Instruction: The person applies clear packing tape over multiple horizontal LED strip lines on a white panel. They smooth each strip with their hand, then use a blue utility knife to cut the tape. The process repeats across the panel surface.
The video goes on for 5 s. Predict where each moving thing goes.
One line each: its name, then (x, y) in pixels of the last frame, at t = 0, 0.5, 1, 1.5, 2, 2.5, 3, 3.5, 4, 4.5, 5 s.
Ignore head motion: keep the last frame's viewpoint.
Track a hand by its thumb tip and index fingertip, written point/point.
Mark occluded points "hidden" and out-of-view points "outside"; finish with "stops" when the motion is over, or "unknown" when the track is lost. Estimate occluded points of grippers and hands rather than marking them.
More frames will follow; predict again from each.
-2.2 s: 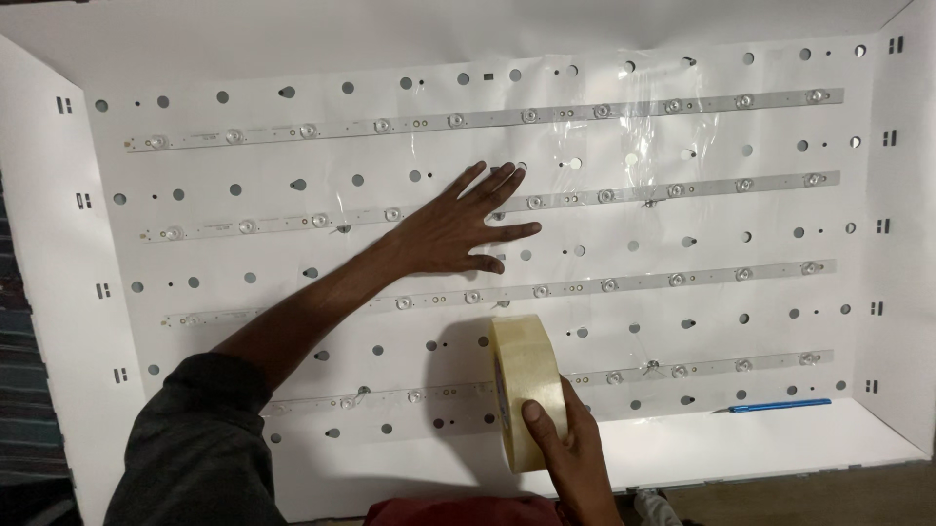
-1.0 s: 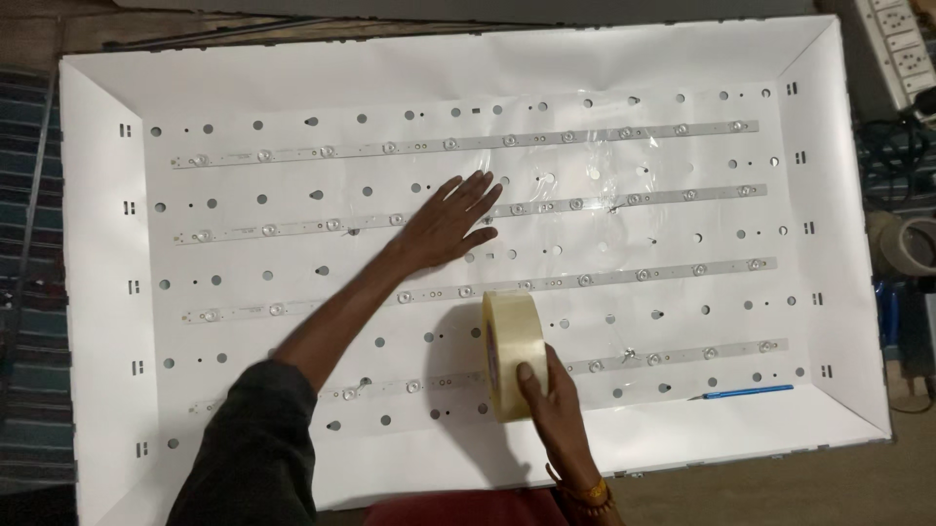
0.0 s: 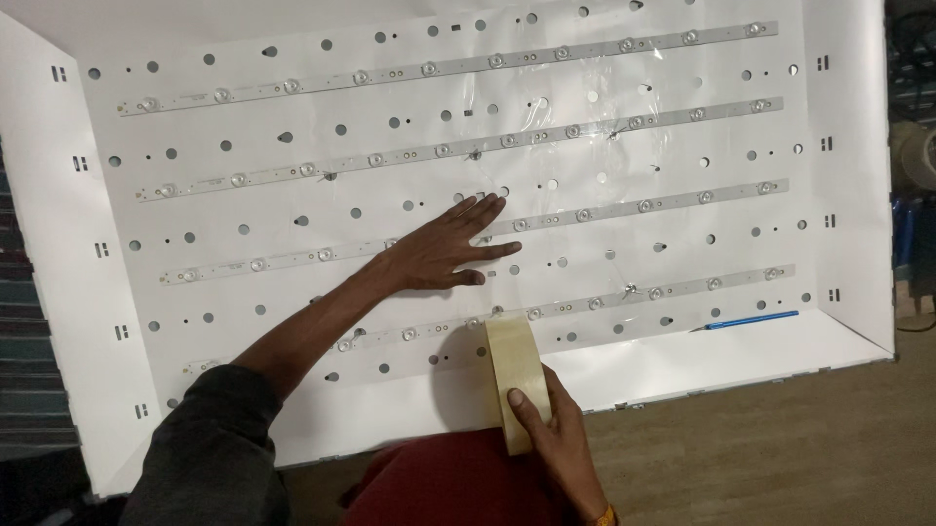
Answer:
roll of clear packing tape: (518, 384) (521, 374) (523, 373) (524, 369) (541, 430) (538, 424) (533, 406) (537, 413) (549, 436) (528, 450) (525, 458)
blue utility knife: (746, 321) (746, 321) (746, 321) (746, 321) (746, 321) (746, 321) (746, 321) (746, 321) (746, 321) (746, 321) (649, 319)
left hand: (489, 284)/(520, 247) (491, 290)/(518, 247) (493, 287)/(507, 233) (495, 267)/(506, 236) (496, 252)/(509, 221) (500, 339)/(526, 292) (499, 339)/(527, 301) (503, 336)/(524, 297) (506, 326)/(520, 289) (498, 368)/(514, 372) (488, 375)/(508, 382)
right hand: (514, 390)/(524, 365) (522, 383)/(529, 359) (527, 380)/(529, 356) (530, 382)/(535, 346) (541, 435)/(550, 400) (542, 440)/(549, 408) (542, 425)/(550, 394) (547, 429)/(550, 394) (560, 449)/(562, 425) (596, 418)/(582, 396) (650, 310)/(641, 292)

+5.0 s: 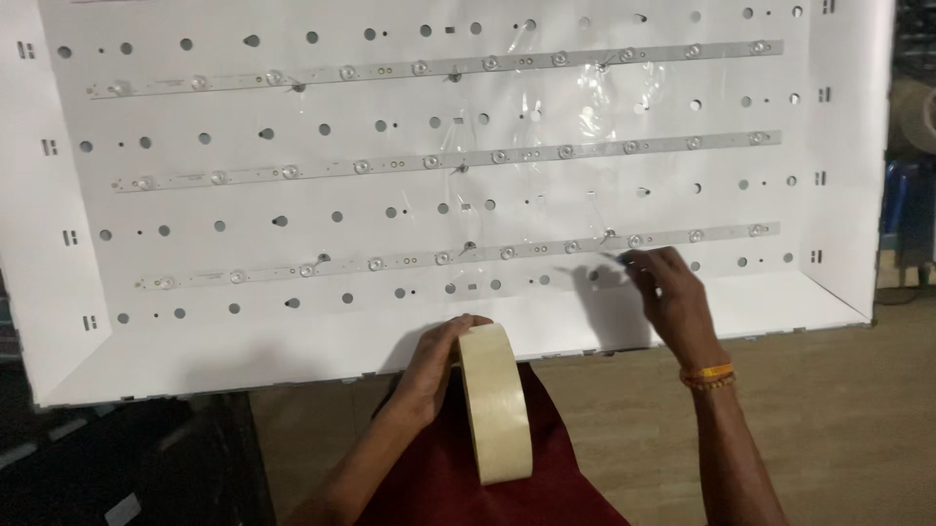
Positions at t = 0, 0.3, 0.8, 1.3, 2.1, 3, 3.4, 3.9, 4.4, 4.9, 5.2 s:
roll of clear packing tape: (496, 403) (495, 406) (490, 400) (475, 406) (477, 387) (356, 423) (261, 459) (239, 461) (93, 447) outside outside
blue utility knife: (632, 262) (524, 285) (465, 249) (466, 274) (509, 229) (221, 380) (58, 430) (10, 425) outside outside outside
left hand: (467, 320)/(487, 331) (469, 324)/(489, 329) (458, 323)/(484, 330) (435, 328)/(472, 326) (424, 320)/(464, 310) (293, 364)/(320, 341) (152, 399)/(168, 343) (124, 408)/(147, 397) outside outside outside
right hand: (635, 273)/(628, 254) (503, 293)/(499, 288) (470, 267)/(468, 257) (460, 282)/(458, 275) (520, 231)/(521, 224) (329, 321)/(335, 303) (208, 365)/(217, 343) (149, 380)/(165, 370) outside outside outside

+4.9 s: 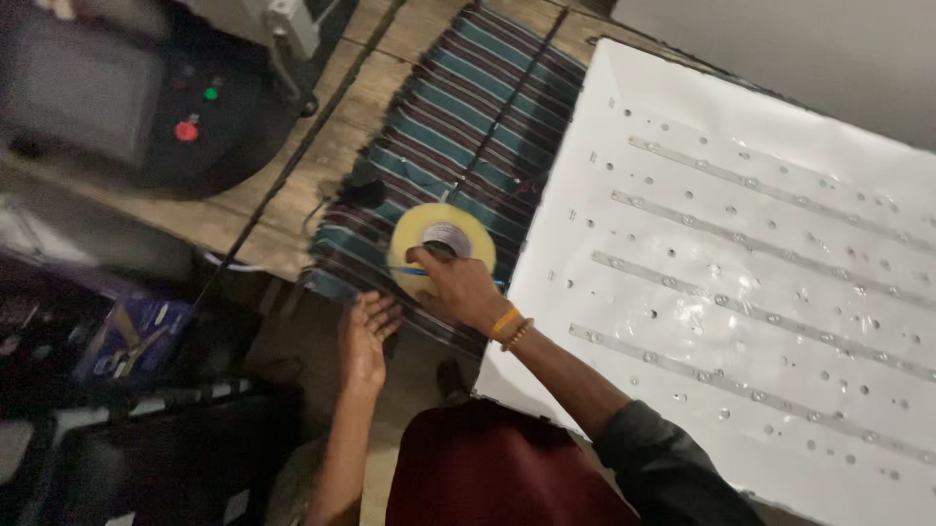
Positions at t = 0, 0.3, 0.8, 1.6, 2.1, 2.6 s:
roll of clear packing tape: (442, 251) (409, 235) (421, 216) (401, 197) stops
blue utility knife: (436, 275) (409, 217) (426, 179) (399, 166) stops
left hand: (359, 298)/(373, 290) (381, 286)/(391, 279) (414, 289)/(422, 297) (579, 293)/(584, 259) (577, 295)/(581, 266) (579, 295)/(581, 256)
right hand: (415, 296)/(407, 257) (403, 231)/(411, 215) (415, 179)/(433, 171) (591, 292)/(603, 269) (570, 229)/(594, 204) (605, 136)/(628, 119)

